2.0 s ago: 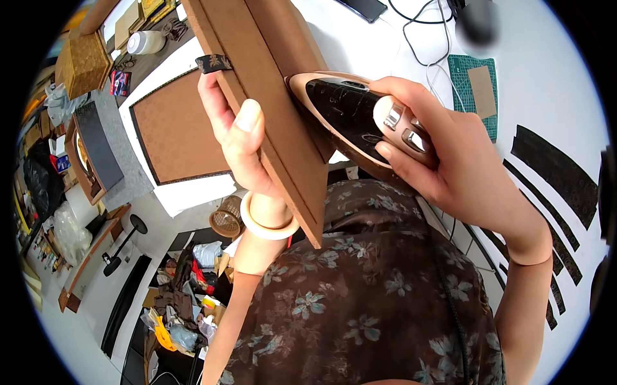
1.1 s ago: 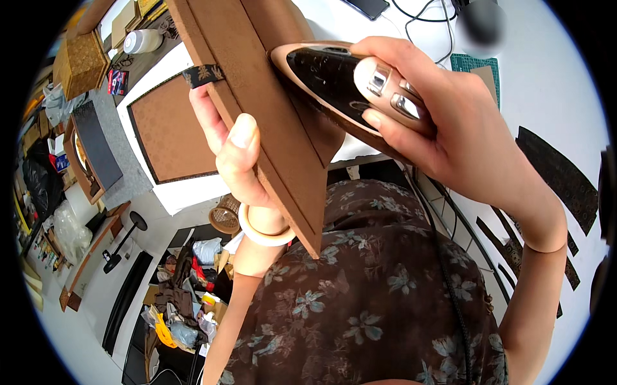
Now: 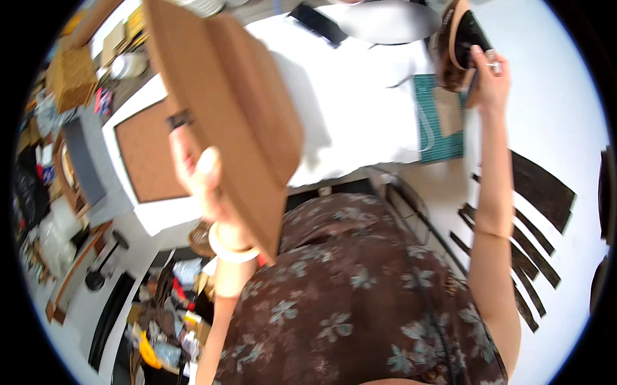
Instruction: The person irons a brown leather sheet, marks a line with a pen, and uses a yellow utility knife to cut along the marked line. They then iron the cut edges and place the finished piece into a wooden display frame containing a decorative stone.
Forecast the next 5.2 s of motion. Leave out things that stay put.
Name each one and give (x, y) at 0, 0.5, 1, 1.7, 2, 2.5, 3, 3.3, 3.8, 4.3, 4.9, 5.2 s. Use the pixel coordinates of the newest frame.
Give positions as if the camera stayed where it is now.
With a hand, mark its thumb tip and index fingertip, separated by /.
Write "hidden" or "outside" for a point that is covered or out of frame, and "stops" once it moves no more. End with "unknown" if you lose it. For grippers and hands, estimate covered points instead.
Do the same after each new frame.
brown folder panel with pocket and dark tab: (233, 120) (225, 112) (220, 156) (210, 161) (214, 157) (212, 154) (214, 152) (209, 157) (190, 144) (210, 121) (209, 126) (203, 129)
black and copper cordless iron: (461, 46) (439, 25) (432, 20) (450, 24) stops
left hand: (207, 161)/(187, 106) (197, 157)/(159, 104) (206, 192)/(167, 141) (169, 205)/(157, 149) (178, 202)/(161, 146) (184, 203)/(161, 145) (184, 201)/(163, 144) (180, 204)/(162, 147) (175, 186)/(142, 141) (179, 194)/(148, 152) (189, 185)/(159, 143) (181, 176)/(151, 131)
right hand: (475, 50)/(484, 51) (455, 9)/(465, 16) (408, 2)/outside (231, 131)/(242, 108) (230, 130)/(247, 108) (227, 143)/(254, 101) (221, 117)/(246, 76) (213, 120)/(249, 75) (335, 22)/(336, 38) outside outside outside

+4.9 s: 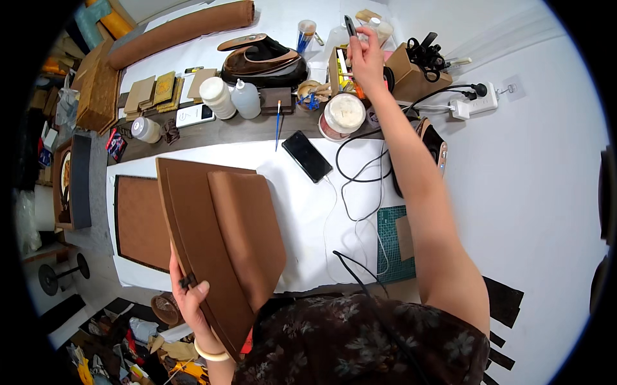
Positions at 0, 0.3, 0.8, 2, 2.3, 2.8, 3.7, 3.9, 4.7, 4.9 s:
brown folder panel with pocket and dark tab: (222, 245) (218, 249) (215, 267) (182, 272) stops
silver and red craft knife: (351, 29) (315, 160) (337, 208) (240, 246) (242, 245) (240, 253) stops
left hand: (202, 286)/(177, 239) (197, 279)/(175, 231) (191, 269)/(182, 226) (153, 292)/(155, 248) (156, 294)/(156, 252) (153, 294)/(155, 248) (154, 295)/(156, 248) (156, 295)/(157, 250) stops
right hand: (350, 40)/(353, 34) (324, 167)/(305, 157) (353, 254)/(308, 216) (226, 251)/(234, 245) (231, 249)/(232, 244) (229, 252)/(224, 245) (230, 251)/(226, 246) stops

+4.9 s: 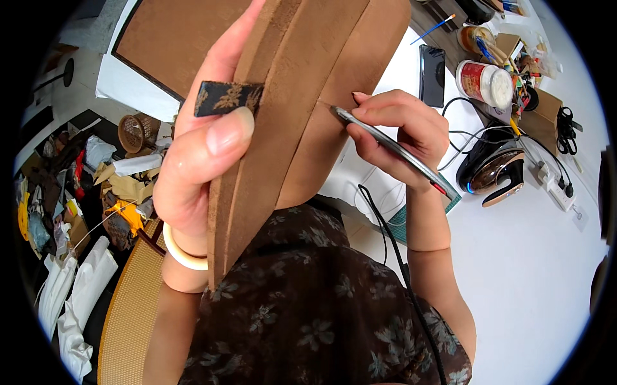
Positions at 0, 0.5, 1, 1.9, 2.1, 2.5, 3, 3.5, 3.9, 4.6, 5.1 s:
brown folder panel with pocket and dark tab: (295, 114) (295, 117) (294, 117) (295, 119) (295, 119) (297, 122) (296, 141) (308, 153) (337, 182) (339, 157) (340, 159)
silver and red craft knife: (392, 147) (398, 146) (399, 146) (388, 153) (390, 153) (394, 154) (411, 151) (391, 114) (397, 132) stops
left hand: (159, 160)/(220, 37) (169, 160)/(207, 51) (168, 156)/(207, 54) (166, 154)/(210, 52) (167, 158)/(220, 48) (174, 157)/(227, 43) (169, 123)/(247, 36) (206, 110)/(246, 27) (304, 136)/(333, 32) (321, 199)/(357, 148) (302, 189)/(373, 178)
right hand: (353, 126)/(360, 116) (355, 124)/(361, 116) (352, 126)/(361, 115) (349, 129)/(361, 124) (352, 129)/(361, 120) (350, 130)/(361, 123) (375, 129)/(386, 120) (385, 125)/(394, 125) (344, 182)/(360, 163) (313, 205)/(365, 157) (319, 201)/(367, 152)

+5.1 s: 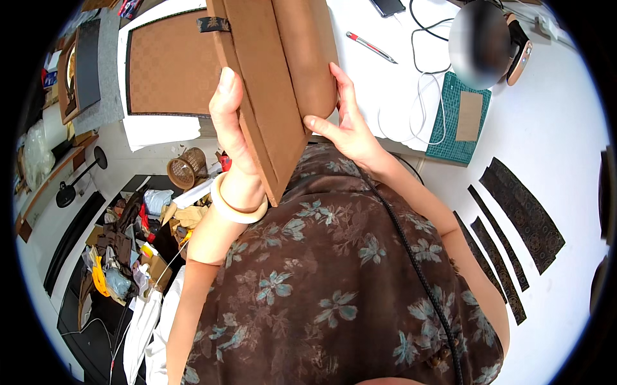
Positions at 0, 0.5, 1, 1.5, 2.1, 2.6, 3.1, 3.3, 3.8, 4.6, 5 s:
brown folder panel with pocket and dark tab: (275, 67) (279, 68) (279, 66) (285, 64) (284, 63) (294, 57) (284, 55) (280, 54) (284, 53) (264, 40) (293, 26)
left hand: (207, 76)/(266, 52) (221, 74)/(267, 55) (218, 69)/(274, 53) (231, 73)/(275, 61) (245, 69)/(281, 61) (214, 64)/(272, 25) (214, 45)/(284, 16) (217, 50)/(285, 22) (208, 49)/(290, 21) (222, 53)/(263, 27) (261, 46)/outside
right hand: (304, 118)/(333, 66) (303, 117)/(334, 67) (315, 114)/(348, 68) (315, 113)/(301, 129) (316, 111)/(290, 122) (328, 58)/(358, 43) (300, 69)/(337, 42) (301, 67)/(337, 40) (304, 66)/(335, 39) (287, 8)/outside (447, 16)/(446, 18)

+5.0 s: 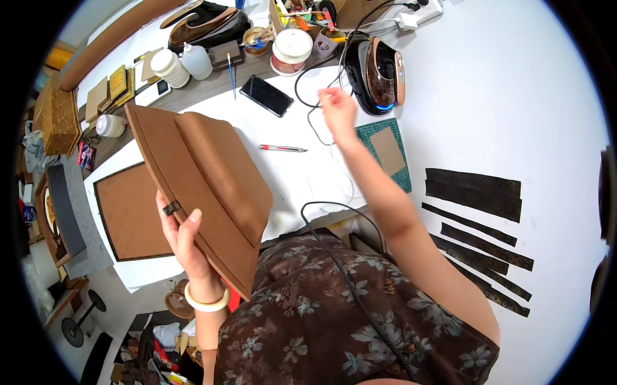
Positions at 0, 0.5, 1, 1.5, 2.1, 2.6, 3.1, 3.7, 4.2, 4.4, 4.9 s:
brown folder panel with pocket and dark tab: (207, 188) (208, 181) (208, 183) (205, 180) (207, 180) (199, 196) (207, 200) stops
yellow-handled mini heating iron: (338, 39) (338, 39) (339, 39) (335, 39) (351, 30) (285, 160) (258, 208) (259, 207) (260, 211) (258, 210) (258, 206)
left hand: (195, 212)/(174, 176) (185, 198)/(177, 170) (182, 205)/(170, 174) (189, 210)/(172, 179) (188, 202)/(173, 171) (166, 210)/(165, 181) (179, 195)/(174, 167) stops
right hand: (318, 93)/(319, 93) (387, 76)/(404, 70) (343, 41)/(350, 36) (334, 38)/(342, 41) (353, 29)/(356, 28) (306, 164)/(302, 147) (276, 217)/(273, 209) stops

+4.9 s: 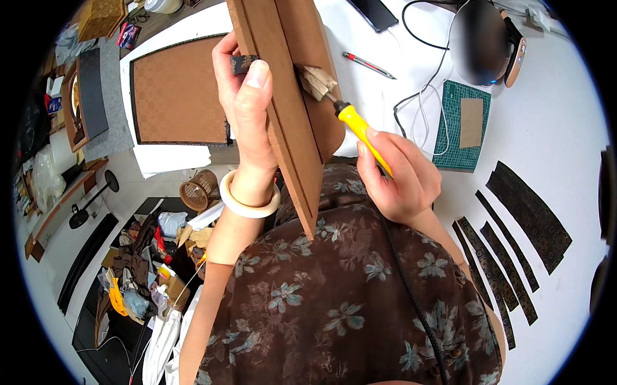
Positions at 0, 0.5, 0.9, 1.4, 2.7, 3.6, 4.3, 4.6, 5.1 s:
yellow-handled mini heating iron: (354, 120) (354, 116) (359, 127) (357, 130) (349, 121) (349, 113) (342, 97) (343, 125) (353, 77)
left hand: (256, 67)/(252, 31) (254, 69)/(249, 33) (255, 71)/(249, 34) (233, 73)/(263, 48) (246, 70)/(243, 40) (253, 69)/(248, 39) (244, 69)/(254, 37) (241, 69)/(249, 39) (244, 66)/(246, 35)
right hand: (368, 143)/(374, 129) (369, 140)/(374, 127) (371, 143)/(375, 131) (371, 144)/(376, 132) (359, 141)/(366, 128) (360, 135)/(368, 123) (353, 133)/(360, 117) (354, 151)/(362, 140) (365, 101)/(377, 87)

